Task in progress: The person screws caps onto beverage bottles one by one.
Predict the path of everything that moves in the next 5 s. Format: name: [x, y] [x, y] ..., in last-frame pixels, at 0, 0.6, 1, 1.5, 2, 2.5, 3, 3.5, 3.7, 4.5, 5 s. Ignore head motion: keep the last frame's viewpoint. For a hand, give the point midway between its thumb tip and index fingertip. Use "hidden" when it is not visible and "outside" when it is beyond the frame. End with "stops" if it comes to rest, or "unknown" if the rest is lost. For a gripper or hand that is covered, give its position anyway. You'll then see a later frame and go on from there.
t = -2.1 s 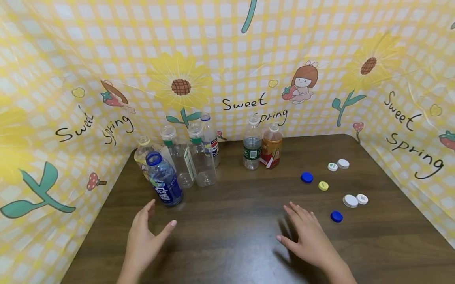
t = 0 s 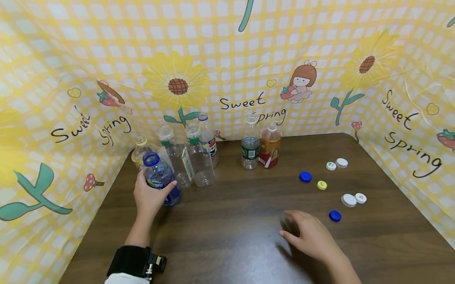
blue-labelled plastic bottle: [162, 181] [161, 181] [162, 186] [179, 194] [193, 203] [211, 214] [233, 221] [239, 223] stops
left hand: [156, 174] [154, 173] [156, 179] [173, 186] [188, 197] [208, 207] [231, 216] [237, 216] stops
right hand: [274, 220] [276, 219] [282, 220] [283, 221] [282, 223] [279, 222] [274, 222] [269, 219] [269, 217] [292, 178] [289, 175]

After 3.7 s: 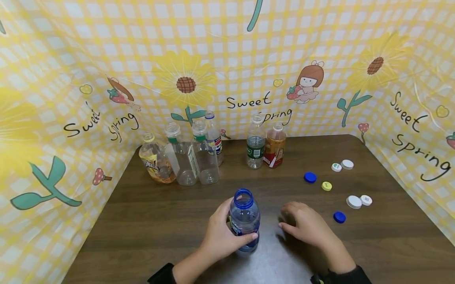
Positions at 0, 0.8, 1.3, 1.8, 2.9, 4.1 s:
large blue bottle cap: [310, 177] [310, 177] [306, 176] hidden [304, 176] [283, 193]
right hand: [273, 216] [296, 178] [293, 175] [295, 176] [294, 177] [270, 194]

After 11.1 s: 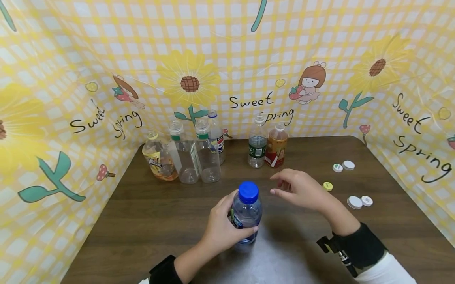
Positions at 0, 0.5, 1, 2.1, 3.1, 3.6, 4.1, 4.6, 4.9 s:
blue-labelled plastic bottle: [247, 215] [246, 214] [239, 215] [132, 213] [87, 224] stops
large blue bottle cap: [248, 191] [248, 191] [239, 191] [116, 189] [63, 202] stops
left hand: [244, 206] [243, 206] [236, 206] [127, 204] [80, 215] [86, 212] [141, 160] [147, 155] [150, 154]
right hand: [263, 186] [263, 200] [265, 204] [264, 206] [266, 206] stops

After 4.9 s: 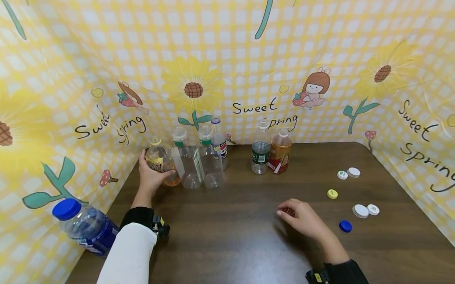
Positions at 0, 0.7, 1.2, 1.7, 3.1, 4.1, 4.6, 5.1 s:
yellow-labelled clear tea bottle: [162, 163] [162, 163] [162, 164] [159, 166] [177, 189] [223, 204] [243, 207] [250, 207]
left hand: [153, 159] [153, 160] [152, 160] [149, 162] [163, 185] [209, 198] [230, 200] [237, 199]

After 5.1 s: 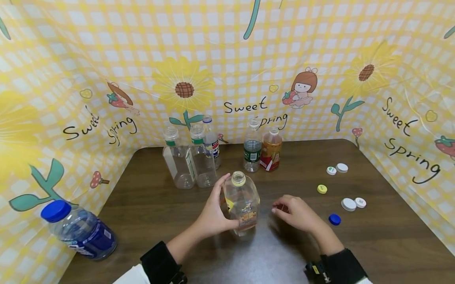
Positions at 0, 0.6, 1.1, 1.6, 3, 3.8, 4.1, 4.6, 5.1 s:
yellow bottle cap: [322, 189] hidden hidden hidden [294, 189] [252, 170] [248, 176] stops
right hand: [266, 207] [290, 192] [308, 187] [312, 189] [284, 190] [241, 174] [236, 179] stops

